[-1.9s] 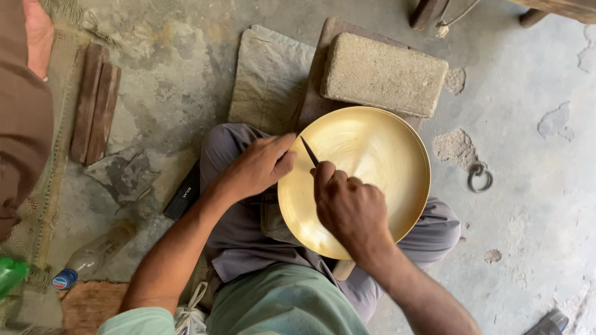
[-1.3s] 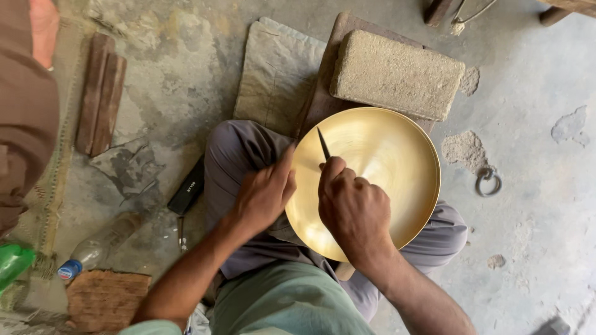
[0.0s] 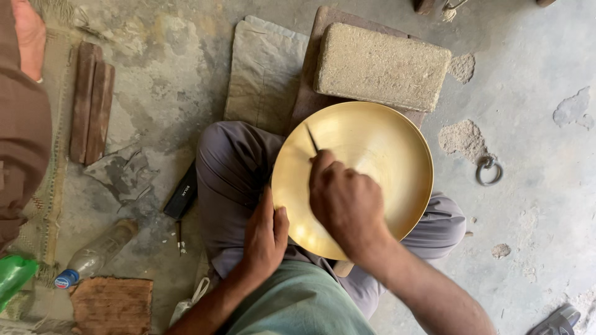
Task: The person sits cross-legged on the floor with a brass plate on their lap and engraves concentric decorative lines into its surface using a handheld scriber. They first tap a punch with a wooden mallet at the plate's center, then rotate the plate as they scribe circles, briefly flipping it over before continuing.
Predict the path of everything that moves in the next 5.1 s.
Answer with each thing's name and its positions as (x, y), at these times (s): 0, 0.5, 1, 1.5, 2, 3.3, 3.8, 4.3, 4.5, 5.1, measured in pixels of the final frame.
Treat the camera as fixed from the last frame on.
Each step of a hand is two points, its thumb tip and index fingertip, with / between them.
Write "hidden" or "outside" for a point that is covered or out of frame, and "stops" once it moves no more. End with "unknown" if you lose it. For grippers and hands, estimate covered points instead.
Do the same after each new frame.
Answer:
dark steel divider scriber: (319, 154) (319, 186) (323, 190) (307, 174) (307, 187) (303, 187) (314, 175) (337, 189) (361, 171) (321, 158)
left hand: (287, 210)/(271, 184) (293, 192)/(300, 163) (289, 191)/(301, 180) (274, 181)/(289, 174) (281, 205)/(289, 195) (274, 203)/(294, 185) (285, 187)/(292, 172) (262, 188)/(260, 168) (278, 193)/(268, 167) (283, 192)/(275, 166)
right hand: (317, 163)/(333, 177) (318, 197)/(337, 188) (317, 184)/(354, 194) (303, 166)/(335, 179) (298, 173)/(327, 185) (294, 172)/(324, 184) (312, 159)/(334, 177) (329, 191)/(346, 196) (362, 186)/(380, 184) (326, 167)/(334, 179)

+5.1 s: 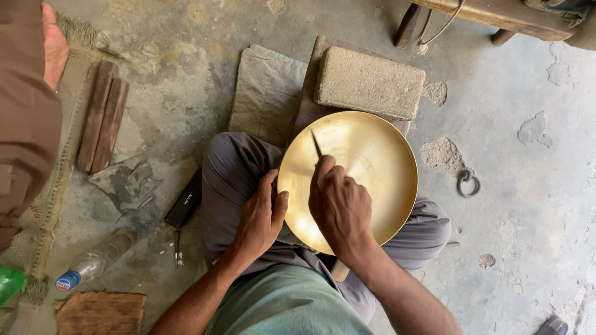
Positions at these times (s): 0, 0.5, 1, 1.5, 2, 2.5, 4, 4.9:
dark steel divider scriber: (321, 160) (343, 148) (387, 151) (382, 162) (385, 201) (384, 203) (362, 164) (352, 153)
left hand: (286, 194)/(278, 172) (289, 191)/(279, 168) (290, 194)/(280, 169) (289, 208)/(278, 183) (345, 195)/(338, 164) (344, 196)/(337, 165) (315, 212)/(312, 194) (286, 171)/(280, 151)
right hand: (326, 168)/(333, 179) (339, 156)/(341, 166) (382, 155)/(396, 170) (367, 182)/(392, 172) (365, 211)/(398, 197) (363, 211)/(395, 201) (354, 173)/(369, 186) (347, 158)/(361, 177)

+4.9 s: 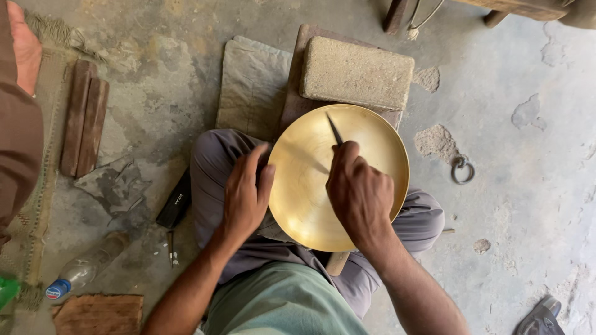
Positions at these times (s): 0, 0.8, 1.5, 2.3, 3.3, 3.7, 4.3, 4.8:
dark steel divider scriber: (340, 145) (348, 145) (342, 146) (339, 145) (321, 149) (298, 176) (306, 161) (323, 153)
left hand: (273, 167)/(266, 146) (266, 173)/(263, 153) (276, 150)/(274, 130) (277, 147)/(276, 124) (274, 208)/(265, 183) (274, 160)/(280, 132) (270, 202)/(269, 185) (258, 169)/(260, 150)
right hand: (335, 151)/(350, 170) (342, 149)/(355, 169) (337, 151)/(351, 165) (333, 153)/(348, 161) (314, 156)/(332, 173) (299, 182)/(321, 184) (303, 170)/(325, 186) (317, 162)/(338, 174)

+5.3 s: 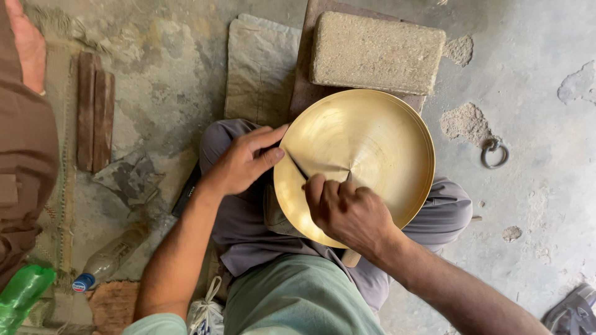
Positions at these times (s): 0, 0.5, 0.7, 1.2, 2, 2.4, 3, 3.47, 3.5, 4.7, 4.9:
dark steel divider scriber: (309, 179) (336, 171) (336, 178) (326, 185) (308, 177) (308, 188) stops
left hand: (281, 152)/(288, 127) (307, 180)/(317, 153) (312, 183)/(323, 167) (304, 203)/(307, 188) (294, 201)/(300, 188) (285, 209)/(297, 196) (284, 210)/(299, 195) (282, 210)/(299, 194) (282, 210)/(299, 194) (281, 210)/(298, 194) (284, 205)/(293, 194)
right hand: (310, 184)/(334, 197) (336, 179)/(353, 175) (336, 168)/(347, 170) (309, 179)/(352, 181) (299, 170)/(326, 178) (299, 176)/(329, 185) (298, 182)/(330, 188) (300, 181)/(329, 187) (300, 181)/(329, 187) (296, 181)/(326, 188) (289, 175)/(328, 187)

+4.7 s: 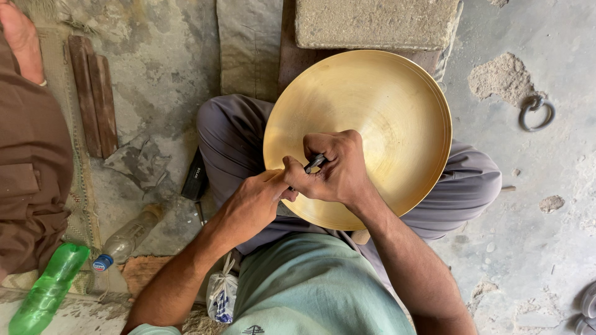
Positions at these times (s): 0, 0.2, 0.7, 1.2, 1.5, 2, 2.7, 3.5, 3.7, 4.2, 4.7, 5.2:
dark steel divider scriber: (307, 169) (308, 167) (355, 147) (384, 98) (325, 113) (366, 120) (332, 115) (318, 123) (339, 100) (307, 135) (314, 124) (323, 116)
left hand: (284, 190)/(299, 172) (285, 185)/(294, 172) (262, 144)/(259, 122) (282, 166)/(271, 139) (290, 160)/(271, 130) (278, 138)/(268, 109) (292, 109)/(291, 70) (289, 84)/(300, 61) (272, 149)/(274, 124) (297, 71)/(311, 55) (282, 162)/(276, 138) (267, 111)/(273, 92)
right hand: (293, 160)/(326, 166) (283, 154)/(328, 164) (371, 151)/(371, 151) (377, 107)/(402, 133) (318, 121)/(344, 140) (356, 134)/(384, 147) (327, 130)/(354, 132) (315, 134)/(341, 137) (329, 109)/(357, 120) (303, 149)/(331, 151) (310, 135)/(337, 141) (317, 130)/(346, 133)

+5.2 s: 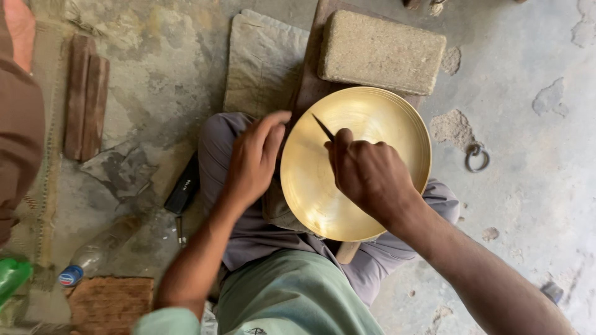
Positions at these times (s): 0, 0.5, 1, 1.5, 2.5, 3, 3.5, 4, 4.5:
dark steel divider scriber: (332, 139) (309, 170) (319, 151) (311, 164) (369, 151) (364, 157) (362, 166) (366, 172) (346, 164)
left hand: (283, 130)/(287, 115) (301, 119)/(306, 104) (278, 185)/(280, 166) (284, 197)/(281, 178) (320, 151)/(345, 126) (369, 170)/(369, 127) (367, 172)/(356, 158) (345, 181)/(353, 165) (327, 179)/(330, 171)
right hand: (327, 150)/(350, 155) (310, 183)/(332, 186) (314, 163)/(338, 170) (310, 178)/(332, 181) (364, 151)/(376, 160) (377, 146)/(380, 165) (378, 140)/(382, 165) (399, 148)/(375, 160) (341, 151)/(335, 169)

